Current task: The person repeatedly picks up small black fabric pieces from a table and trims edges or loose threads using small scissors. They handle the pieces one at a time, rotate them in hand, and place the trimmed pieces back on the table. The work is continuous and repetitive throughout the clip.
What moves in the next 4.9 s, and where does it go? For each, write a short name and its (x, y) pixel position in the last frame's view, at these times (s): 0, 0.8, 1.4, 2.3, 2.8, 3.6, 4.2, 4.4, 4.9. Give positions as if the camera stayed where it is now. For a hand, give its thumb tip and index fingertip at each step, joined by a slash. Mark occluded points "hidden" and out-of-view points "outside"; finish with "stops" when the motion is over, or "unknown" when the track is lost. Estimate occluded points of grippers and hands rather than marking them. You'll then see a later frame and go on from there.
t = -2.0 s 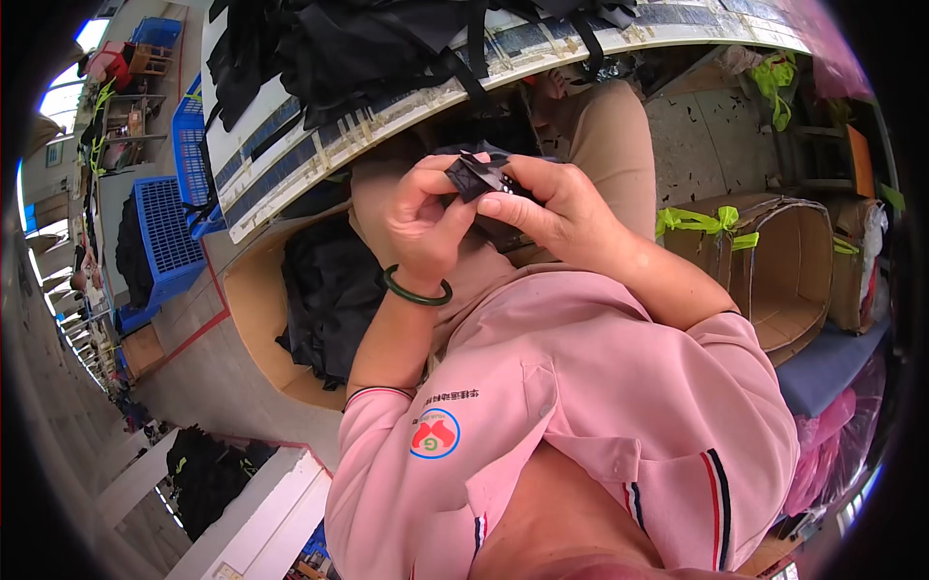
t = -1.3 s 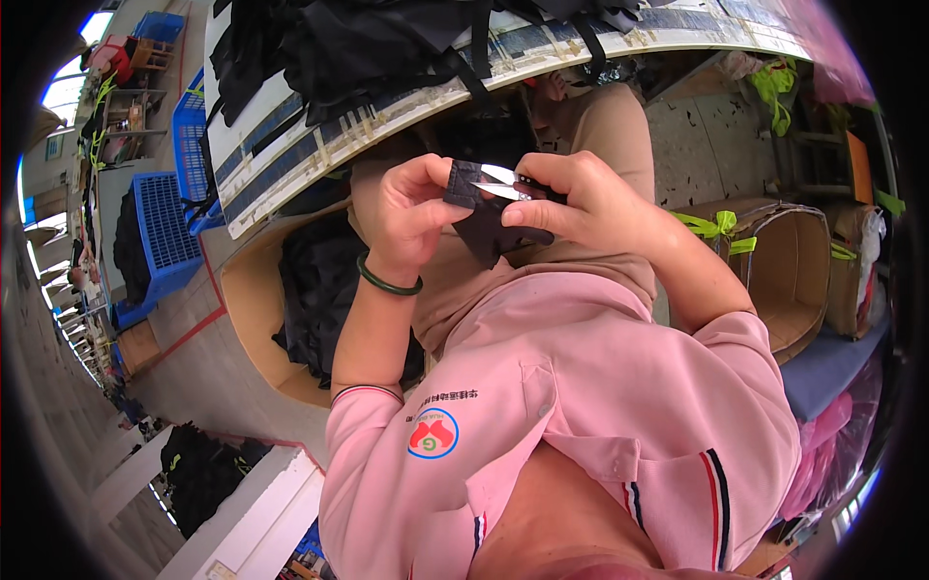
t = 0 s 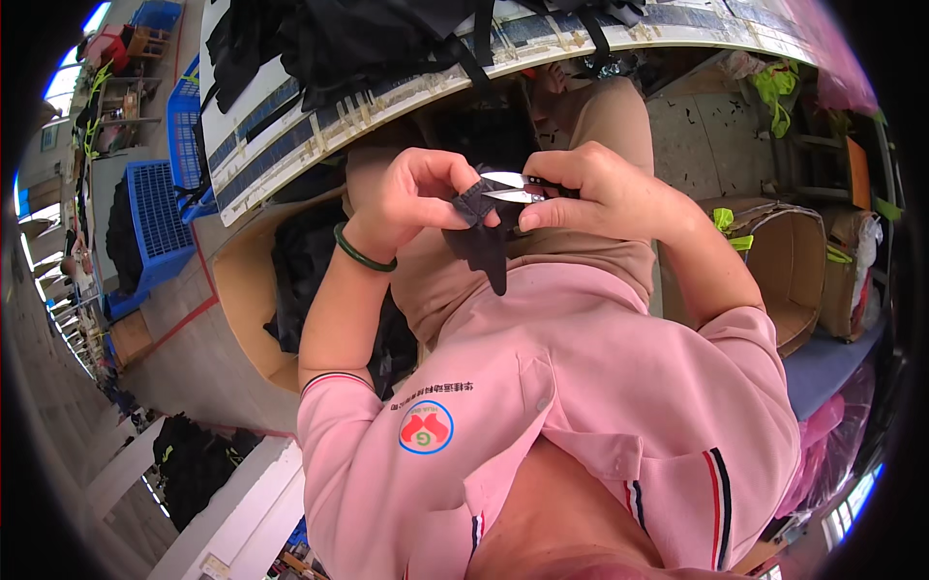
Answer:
small thread snips: (527, 187) (531, 211) (523, 222) (526, 180) (521, 183) (523, 189) outside outside (491, 228)
black fabric piece: (480, 235) (467, 259) (469, 263) (491, 203) (493, 205) (484, 216) (349, 303) hidden hidden
black fabric piece: hidden hidden hidden hidden hidden hidden outside outside (446, 108)
left hand: (465, 220)/(476, 204) (474, 245)/(488, 235) (482, 248)/(493, 242) (480, 185)/(483, 166) (483, 191)/(488, 168) (473, 203)/(479, 186) (363, 337)/(350, 328) (366, 273)/(356, 265) (406, 89)/(414, 69)
right hand: (525, 224)/(546, 199) (537, 244)/(559, 210) (534, 252)/(549, 217) (515, 214)/(547, 191) (510, 211)/(552, 188) (518, 218)/(541, 202) outside outside (488, 229)/(472, 211)

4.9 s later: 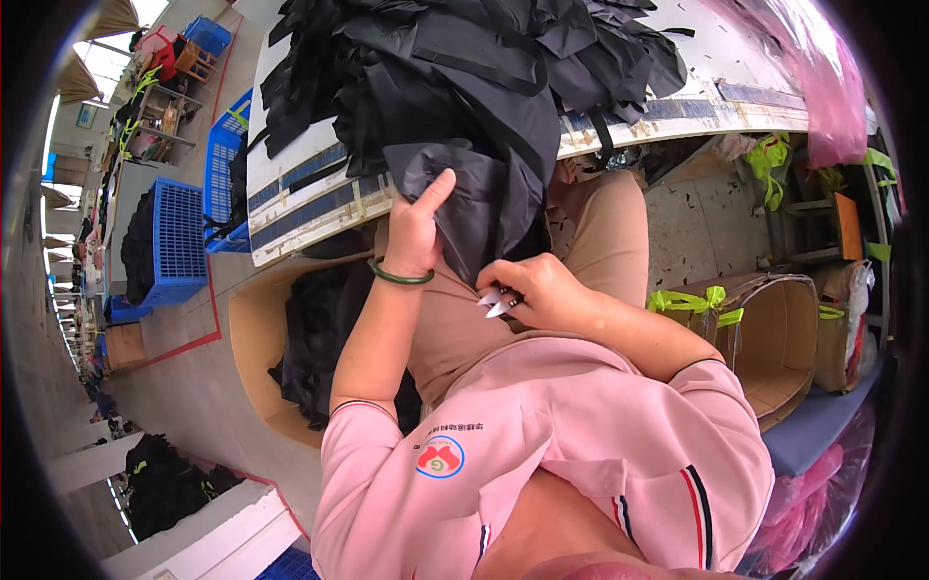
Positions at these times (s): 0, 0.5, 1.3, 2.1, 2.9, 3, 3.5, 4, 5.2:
small thread snips: (504, 300) hidden hidden (531, 246) (555, 211) (555, 204) (537, 206) (530, 208) (513, 250)
black fabric piece: (476, 196) (451, 251) (452, 230) (478, 254) (516, 276) (517, 264) (504, 265) (507, 275) (488, 224)
left hand: (446, 176)/(453, 159) (475, 299)/(448, 261) (432, 241)/(397, 201) (493, 267)/(482, 246) (509, 253)/(506, 218) (497, 265)/(494, 229) (496, 258)/(490, 248) (496, 263)/(490, 254) (494, 258)/(482, 242)
right hand: (500, 300)/(489, 284) (492, 289)/(493, 254) (507, 227)/(518, 218) (520, 249)/(511, 226) (514, 241)/(520, 229) (511, 236)/(518, 222) (506, 229)/(502, 224) (512, 240)/(509, 235) (494, 272)/(517, 270)

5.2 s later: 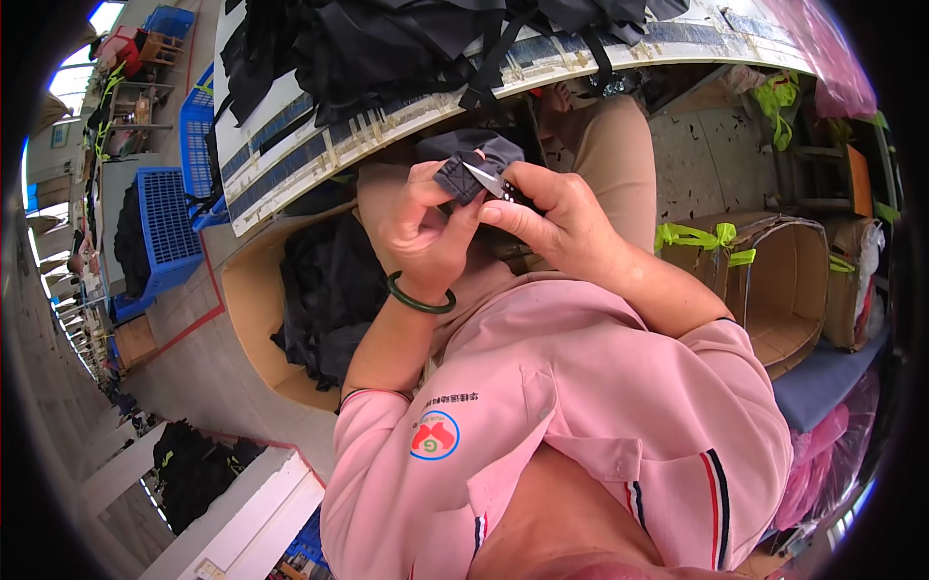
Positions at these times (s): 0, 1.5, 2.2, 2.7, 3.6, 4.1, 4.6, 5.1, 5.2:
small thread snips: (502, 187) (511, 185) (524, 192) (526, 200) (535, 233) (535, 234) (530, 244) (541, 204) (539, 197)
black fabric piece: (470, 159) (476, 169) (486, 218) (491, 224) (485, 269) (484, 269) (490, 284) (502, 269) (498, 238)
left hand: (480, 198)/(464, 181) (485, 204)/(474, 189) (474, 220)/(473, 207) (488, 235)/(488, 219) (464, 266)/(478, 255) (463, 264)/(480, 254) (471, 279)/(487, 270) (480, 252)/(494, 241) (481, 221)/(487, 208)
right hand: (481, 215)/(510, 211) (494, 209)/(516, 210) (518, 230)/(550, 204) (520, 231)/(551, 212) (540, 274)/(550, 236) (540, 275)/(550, 237) (536, 277)/(547, 242) (537, 239)/(559, 216) (532, 233)/(559, 210)

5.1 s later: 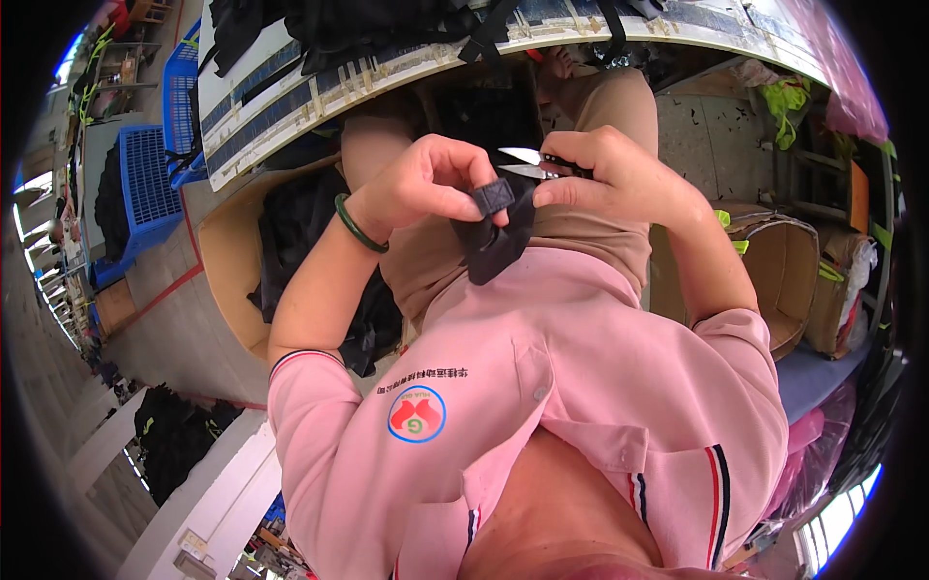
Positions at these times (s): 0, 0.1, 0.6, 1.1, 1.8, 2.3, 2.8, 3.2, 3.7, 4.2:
small thread snips: (544, 165) (543, 158) (528, 157) (523, 159) (565, 48) outside (512, 158) (564, 100) hidden hidden
black fabric piece: (496, 231) (494, 197) (489, 156) (493, 168) (367, 200) hidden hidden hidden hidden hidden
black fabric piece: hidden hidden hidden hidden outside outside outside (483, 9) (509, 88) (569, 37)
left hand: (474, 210)/(490, 200) (477, 177)/(485, 164) (486, 165)/(486, 147) (491, 171)/(488, 154) (335, 268)/(329, 262) (355, 209)/(346, 206) (378, 15)/(421, 6) (437, 59)/(423, 14) (435, 188)/(447, 161) (385, 150)/(379, 110)
right hand: (538, 202)/(562, 179) (533, 195)/(562, 174) (519, 194)/(547, 165) (513, 194)/(554, 167) (549, 61)/(568, 50) outside (490, 181)/(488, 150) (547, 87)/(530, 106) (586, 16)/(581, 13) outside

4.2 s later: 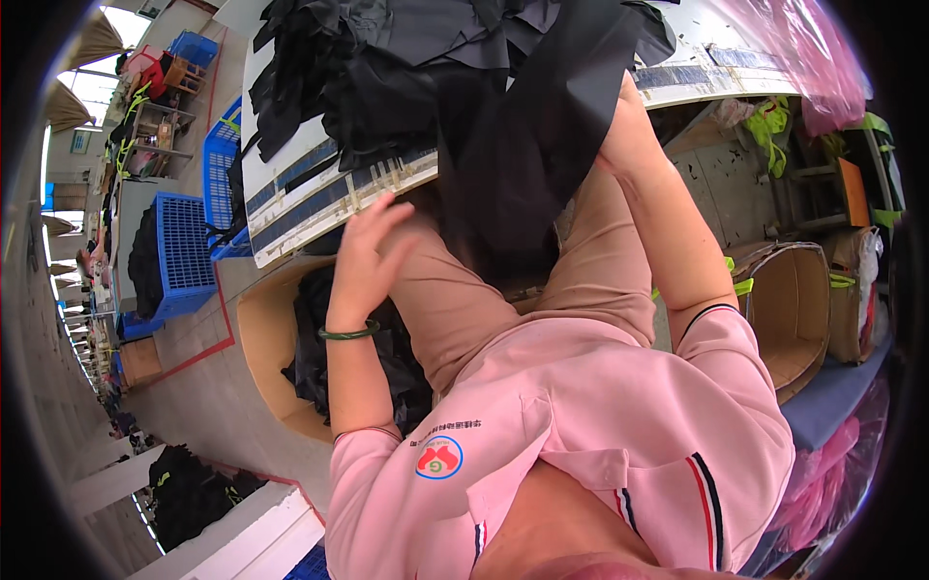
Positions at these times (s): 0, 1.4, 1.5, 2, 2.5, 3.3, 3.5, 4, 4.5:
small thread snips: hidden (547, 134) (539, 148) (544, 171) (556, 180) (532, 179) (528, 180) stops
black fabric piece: (534, 145) (478, 182) (455, 176) (483, 218) (485, 241) (504, 219) (504, 220) (505, 230) (510, 239)
left hand: (414, 240)/(408, 207) (436, 178)/(400, 129) (489, 197)/(457, 147) (489, 220)/(475, 202) (450, 221)/(467, 209) (506, 230)/(489, 204) (498, 224)/(488, 204) (482, 219)/(482, 197) (488, 233)/(483, 221)
right hand: (559, 80)/(547, 78) (500, 156)/(513, 146) (492, 169)/(505, 160) (502, 188)/(506, 154) (510, 219)/(514, 214) (496, 192)/(506, 176) (497, 193)/(503, 178) (500, 194)/(491, 198) (504, 208)/(501, 199)

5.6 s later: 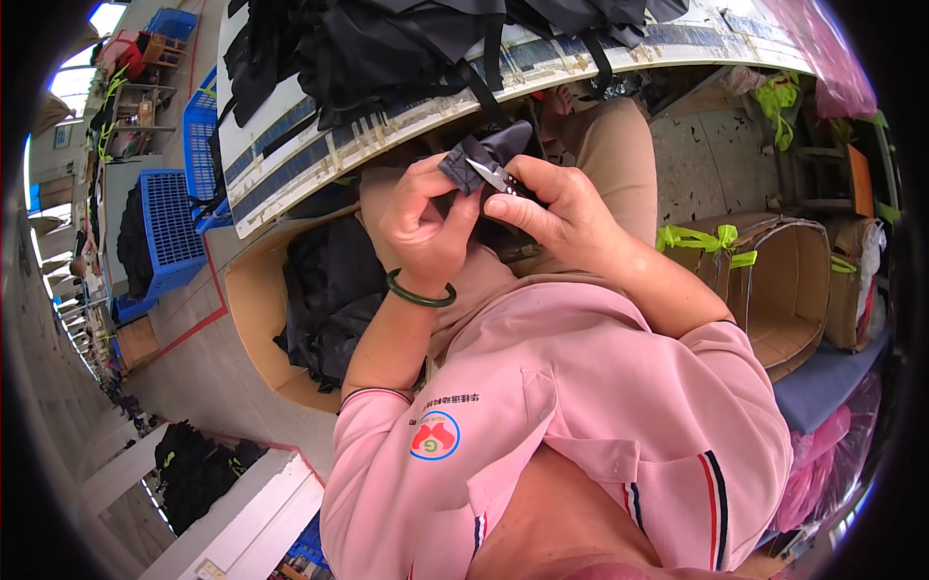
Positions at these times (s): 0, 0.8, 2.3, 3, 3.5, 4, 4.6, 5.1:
small thread snips: (502, 180) (525, 175) (540, 217) (533, 233) (538, 230) (531, 201) stops
black fabric piece: (483, 154) (484, 193) (492, 262) (480, 287) (483, 285) (498, 226) (502, 226) (507, 228)
left hand: (475, 189)/(462, 178) (482, 200)/(477, 185) (469, 248)/(483, 234) (477, 267)/(499, 260) (483, 266)/(496, 256) (486, 202)/(487, 185) (495, 206)/(491, 195) (502, 210)/(501, 199)
right hand: (488, 209)/(510, 200) (510, 205)/(532, 204) (543, 255)/(555, 223) (542, 267)/(553, 233) (544, 264)/(555, 238) (526, 237)/(551, 204) stops

